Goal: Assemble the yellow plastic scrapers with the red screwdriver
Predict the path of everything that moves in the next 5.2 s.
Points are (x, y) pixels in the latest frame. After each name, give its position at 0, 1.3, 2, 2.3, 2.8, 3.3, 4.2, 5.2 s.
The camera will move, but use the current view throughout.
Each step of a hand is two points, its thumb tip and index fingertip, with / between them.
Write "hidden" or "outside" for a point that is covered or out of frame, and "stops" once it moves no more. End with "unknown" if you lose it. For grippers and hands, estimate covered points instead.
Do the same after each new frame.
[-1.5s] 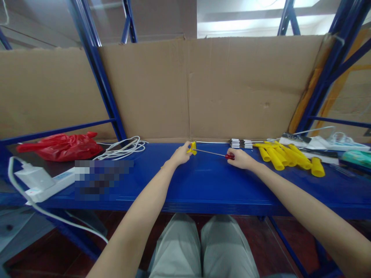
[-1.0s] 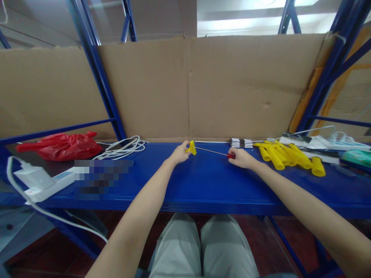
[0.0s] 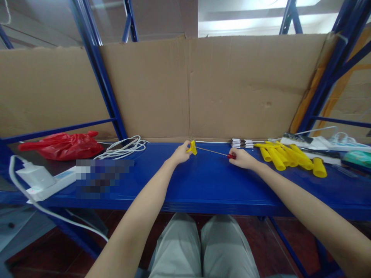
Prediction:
yellow plastic scraper: (191, 150) (191, 147) (190, 148) (186, 161) stops
right hand: (231, 159)/(231, 157) (225, 157)/(225, 158) (222, 157)/(223, 159) (223, 157)/(225, 156) (226, 155)/(227, 153) (227, 154)/(227, 152) (225, 157)/(226, 156) (225, 156)/(227, 156)

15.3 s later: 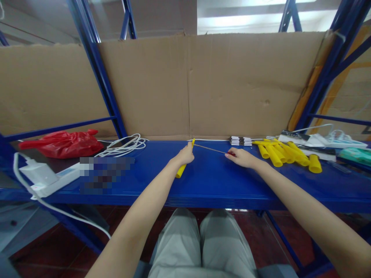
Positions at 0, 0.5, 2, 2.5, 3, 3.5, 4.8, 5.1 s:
right hand: (225, 155)/(228, 156) (225, 156)/(227, 157) (225, 156)/(228, 156) (226, 157)/(229, 156) (227, 157)/(229, 155) (226, 157)/(229, 156) (229, 159)/(231, 159) (232, 161)/(231, 162)

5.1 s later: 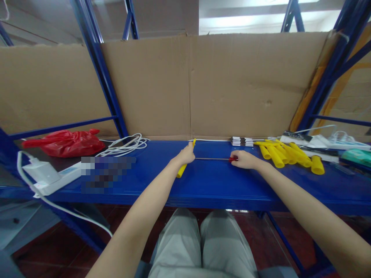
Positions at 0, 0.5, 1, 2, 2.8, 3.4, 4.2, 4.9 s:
left hand: (191, 154)/(193, 147) (191, 154)/(193, 147) (191, 155)/(193, 147) (194, 155)/(196, 147) (196, 155)/(199, 148) (196, 154)/(199, 146) (197, 153)/(194, 143) (199, 149)/(199, 145)
right hand: (233, 161)/(232, 162) (233, 162)/(229, 160) (232, 161)/(227, 158) (200, 146)/(196, 147) (201, 146)/(199, 147) (202, 146)/(201, 148) (232, 139)/(230, 140) (252, 148)/(251, 149)

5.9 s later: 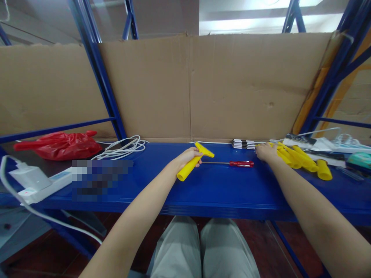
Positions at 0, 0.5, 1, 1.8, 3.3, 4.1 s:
yellow plastic scraper: (192, 162) (193, 162) (195, 160) (202, 154) (204, 155) (206, 155)
left hand: (203, 153)/(203, 150) (202, 153)/(202, 148) (207, 155)/(205, 145) (200, 156)/(209, 151) (200, 158)/(211, 154) (202, 160)/(214, 154)
right hand: (258, 150)/(256, 151) (257, 151)/(255, 149) (249, 145)/(247, 146) (246, 146)/(244, 148) (255, 151)/(256, 150) (250, 149)/(254, 150)

